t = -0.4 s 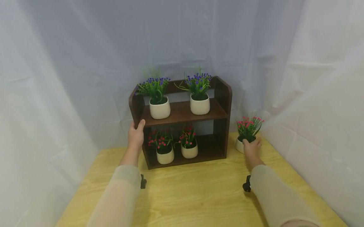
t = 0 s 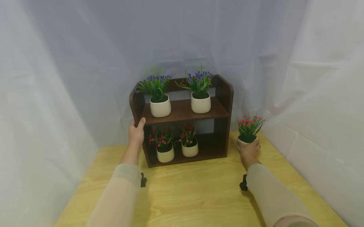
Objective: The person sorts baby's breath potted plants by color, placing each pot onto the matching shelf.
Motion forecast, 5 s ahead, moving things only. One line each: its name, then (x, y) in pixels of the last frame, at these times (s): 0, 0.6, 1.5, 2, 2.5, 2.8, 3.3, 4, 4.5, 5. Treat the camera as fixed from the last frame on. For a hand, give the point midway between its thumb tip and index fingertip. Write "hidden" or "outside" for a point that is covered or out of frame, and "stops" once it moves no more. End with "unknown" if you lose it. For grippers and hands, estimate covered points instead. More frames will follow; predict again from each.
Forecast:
red baby's breath plant in a white pot: (247, 134) (248, 135) (247, 127) (240, 134) (215, 142) (213, 145) (212, 146) (210, 142) (209, 139) (209, 138)
right hand: (242, 139) (242, 139) (238, 135) (232, 140) (212, 148) (211, 150) (209, 149) (208, 146) stops

